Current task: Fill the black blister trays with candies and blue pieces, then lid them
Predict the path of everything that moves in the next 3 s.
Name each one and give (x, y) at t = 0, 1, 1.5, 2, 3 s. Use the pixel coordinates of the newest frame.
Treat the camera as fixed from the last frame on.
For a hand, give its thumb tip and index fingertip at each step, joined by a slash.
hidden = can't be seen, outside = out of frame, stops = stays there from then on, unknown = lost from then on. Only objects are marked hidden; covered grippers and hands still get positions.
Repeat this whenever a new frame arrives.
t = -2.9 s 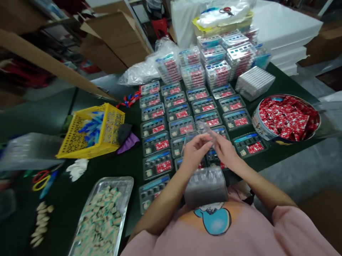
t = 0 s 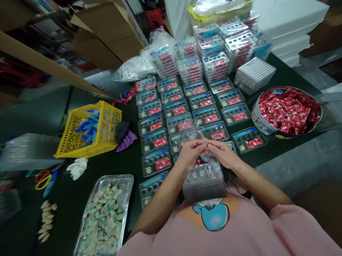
right hand: (208, 146)/(201, 142) (206, 146)/(200, 141) (207, 146)/(199, 141) (207, 147)/(198, 142) (208, 150)/(201, 151)

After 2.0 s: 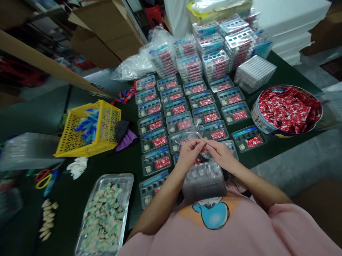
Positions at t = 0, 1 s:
right hand: (206, 146)/(198, 141) (208, 149)/(201, 150)

